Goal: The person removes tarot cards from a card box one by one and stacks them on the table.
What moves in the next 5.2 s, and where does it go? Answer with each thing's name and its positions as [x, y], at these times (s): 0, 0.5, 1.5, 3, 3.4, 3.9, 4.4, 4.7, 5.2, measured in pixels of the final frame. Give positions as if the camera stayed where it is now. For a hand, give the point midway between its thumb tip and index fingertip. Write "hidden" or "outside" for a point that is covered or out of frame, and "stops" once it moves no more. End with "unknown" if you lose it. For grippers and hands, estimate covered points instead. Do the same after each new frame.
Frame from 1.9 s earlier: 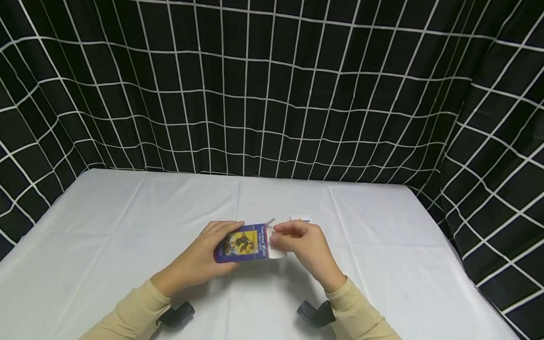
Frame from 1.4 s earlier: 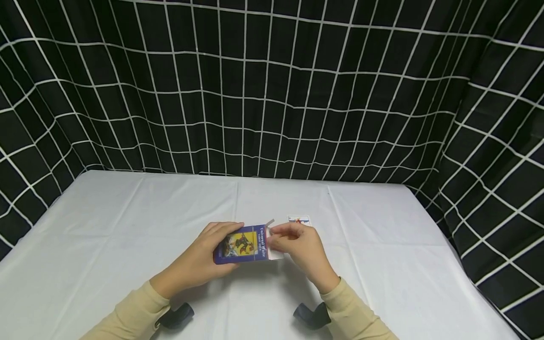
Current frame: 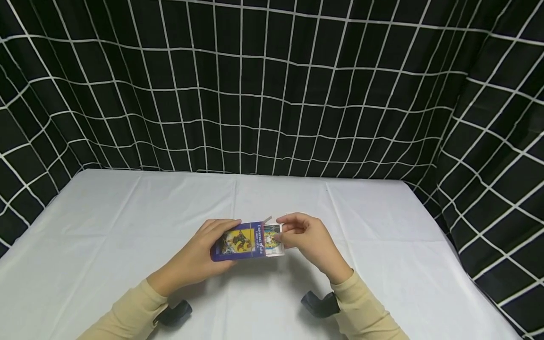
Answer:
tarot card with blue-robed figure: [270, 238] [272, 240] [278, 238] [289, 237] [292, 235] [295, 233] [298, 227] [298, 224] [301, 218]
right hand: [289, 225] [296, 224] [303, 221] [316, 221] [321, 221] [324, 219] [328, 214] [330, 212] [332, 211]

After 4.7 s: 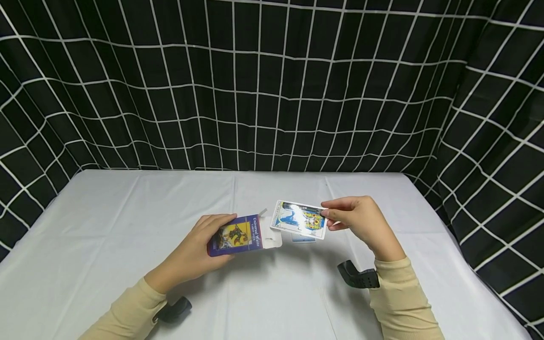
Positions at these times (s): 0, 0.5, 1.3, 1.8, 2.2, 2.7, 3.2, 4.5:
right hand: [329, 207] [331, 206] [330, 212] [326, 217] [326, 220] [322, 224] [320, 232] [323, 236]

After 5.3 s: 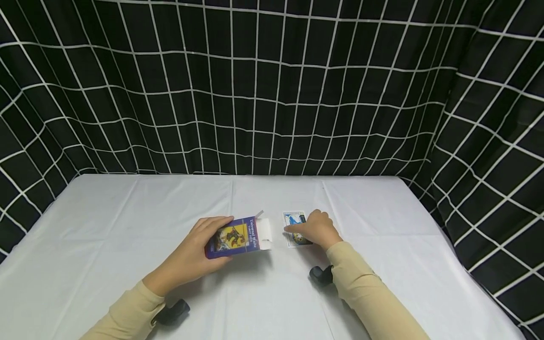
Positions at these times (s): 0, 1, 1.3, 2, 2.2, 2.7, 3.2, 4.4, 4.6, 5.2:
right hand: [309, 221] [307, 220] [311, 214] [306, 216] [303, 216] [293, 218] [284, 225] [278, 230] [279, 230] [289, 224]

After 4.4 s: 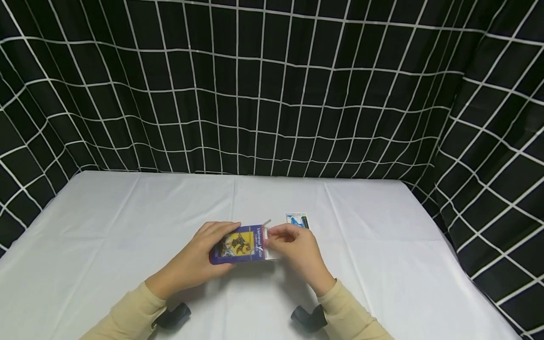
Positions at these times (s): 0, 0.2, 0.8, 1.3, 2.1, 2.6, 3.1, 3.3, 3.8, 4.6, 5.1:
tarot card with orange and yellow picture: hidden [267, 242] [269, 241] [272, 241] [280, 239] [288, 237] [290, 242] [291, 244] [294, 231] [303, 221] [300, 223]
right hand: [279, 231] [281, 231] [290, 226] [297, 222] [309, 219] [318, 220] [319, 226] [319, 229] [325, 230] [327, 230] [319, 232]

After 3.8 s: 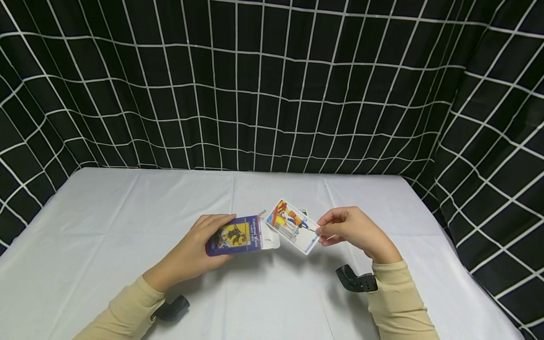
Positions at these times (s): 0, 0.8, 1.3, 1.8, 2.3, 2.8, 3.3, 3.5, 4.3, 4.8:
tarot card with orange and yellow picture: [294, 227] [303, 216] [301, 219] [301, 221] [302, 225] [302, 225] [303, 226] [304, 226] [299, 217] [299, 217]
right hand: [325, 226] [326, 226] [319, 227] [319, 229] [318, 234] [319, 238] [320, 239] [320, 238] [322, 234] [314, 219]

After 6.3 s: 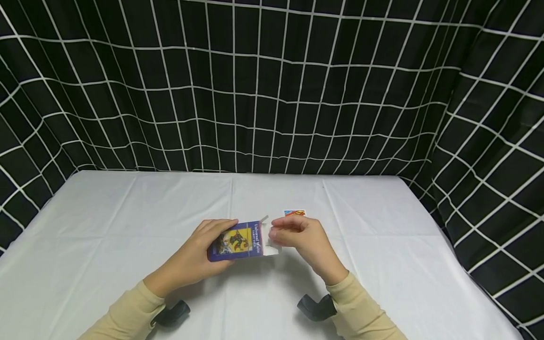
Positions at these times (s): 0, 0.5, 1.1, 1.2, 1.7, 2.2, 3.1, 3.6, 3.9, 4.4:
right hand: [283, 224] [279, 228] [278, 230] [278, 231] [282, 227] [286, 224] [289, 223] [294, 220] [296, 219] [298, 219]

